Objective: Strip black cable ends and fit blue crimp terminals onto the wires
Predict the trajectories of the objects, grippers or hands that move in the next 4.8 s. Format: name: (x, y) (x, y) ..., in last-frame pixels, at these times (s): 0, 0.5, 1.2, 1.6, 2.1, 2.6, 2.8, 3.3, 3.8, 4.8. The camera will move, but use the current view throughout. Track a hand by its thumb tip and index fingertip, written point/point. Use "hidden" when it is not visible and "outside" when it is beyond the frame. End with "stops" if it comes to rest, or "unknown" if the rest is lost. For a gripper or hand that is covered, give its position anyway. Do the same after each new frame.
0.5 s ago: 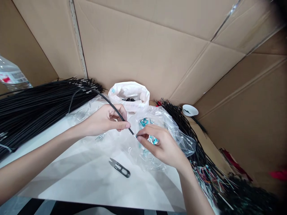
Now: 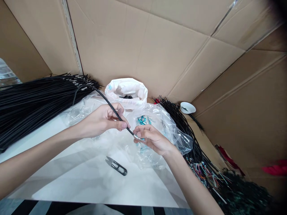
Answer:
black cable with stripped end: (103, 96) (107, 95) (86, 75) (70, 63) (49, 54) (18, 38) (39, 52) (33, 53) (28, 47) (37, 53)
left hand: (129, 126)/(120, 119) (132, 124)/(124, 117) (122, 128)/(111, 112) (110, 119)/(99, 105) (98, 113)/(80, 99) (85, 96)/(70, 80) (92, 96)/(80, 83) (97, 101)/(74, 89) (93, 99)/(71, 89) (96, 98)/(76, 88)
right hand: (135, 136)/(135, 137) (134, 135)/(137, 139) (122, 141)/(127, 144) (116, 140)/(124, 146) (109, 127)/(115, 141) (102, 119)/(104, 131) (115, 116)/(113, 123) (119, 118)/(116, 121) (115, 115)/(111, 121) (115, 118)/(115, 118)

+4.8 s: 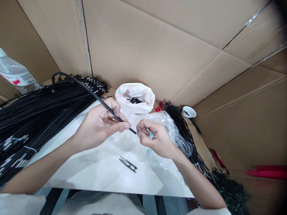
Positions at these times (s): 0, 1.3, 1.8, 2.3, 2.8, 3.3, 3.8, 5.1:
black cable with stripped end: (85, 88) (86, 86) (91, 86) (91, 86) (89, 85) (88, 85) (87, 85) (84, 83)
black thread snips: (129, 164) (131, 160) (158, 136) (154, 135) (153, 131) (151, 132) (150, 132) (148, 130)
left hand: (132, 126)/(115, 116) (124, 116)/(110, 108) (126, 121)/(114, 112) (128, 122)/(115, 112) (127, 121)/(113, 113) stops
right hand: (139, 135)/(140, 136) (132, 162)/(130, 166) (156, 135)/(152, 143) (149, 137)/(152, 142) (148, 133)/(152, 139) (146, 134)/(151, 140) (146, 133)/(149, 140) (145, 129)/(155, 139)

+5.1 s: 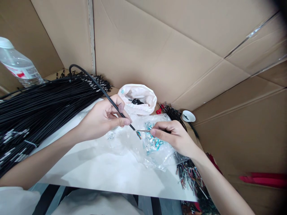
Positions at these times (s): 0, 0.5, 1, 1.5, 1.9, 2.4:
black cable with stripped end: (95, 81) (92, 79) (99, 84) (103, 87) (109, 92) (107, 94)
black thread snips: (153, 131) (135, 163) (122, 169) (128, 170) stops
left hand: (131, 121)/(120, 111) (128, 118)/(117, 109) (132, 122)/(120, 114) (132, 125)/(120, 116) (137, 129)/(123, 121) (134, 115)/(118, 108)
right hand: (150, 130)/(159, 140) (135, 165)/(133, 161) (123, 176)/(125, 161) (139, 134)/(138, 140) (145, 150)/(143, 149) (142, 150)/(136, 149)

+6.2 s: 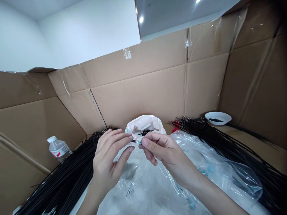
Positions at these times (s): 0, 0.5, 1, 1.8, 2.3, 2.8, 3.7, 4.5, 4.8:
black cable with stripped end: (133, 141) (115, 146) (117, 147) (122, 146) (123, 146) (95, 154) (96, 155) (93, 155) (90, 157)
right hand: (141, 137)/(146, 153) (140, 139)/(140, 148) (145, 134)/(141, 142) (149, 134)/(151, 136) (149, 138)/(146, 134) (147, 140)/(149, 135) (146, 139)/(145, 137) (139, 154)/(142, 134) (140, 149)/(140, 138)

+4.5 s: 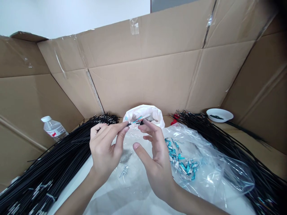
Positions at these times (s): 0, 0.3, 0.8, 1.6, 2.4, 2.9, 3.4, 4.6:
right hand: (137, 142)/(142, 122) (138, 137)/(140, 125) (142, 124)/(146, 127) (144, 126)/(147, 123) (146, 127)/(145, 125) (144, 132)/(144, 130) (142, 126)/(142, 131) (136, 130)/(134, 136)

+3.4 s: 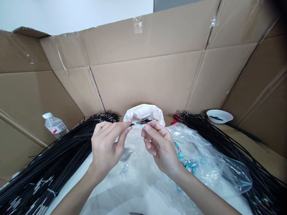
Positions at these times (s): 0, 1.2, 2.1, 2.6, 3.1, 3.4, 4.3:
black cable with stripped end: (87, 137) (87, 141) (83, 148) (81, 148) (87, 155) (87, 156) (111, 145)
left hand: (129, 128)/(132, 126) (127, 129)/(131, 128) (129, 136)/(133, 134) (130, 136)/(133, 134) (132, 137)/(137, 134) (133, 139)/(137, 136) (132, 140)/(133, 152)
right hand: (144, 124)/(144, 129) (139, 128)/(136, 134) (139, 131)/(139, 135) (141, 135)/(139, 136) (139, 131)/(140, 134) (140, 133)/(141, 134) (143, 134)/(143, 145)

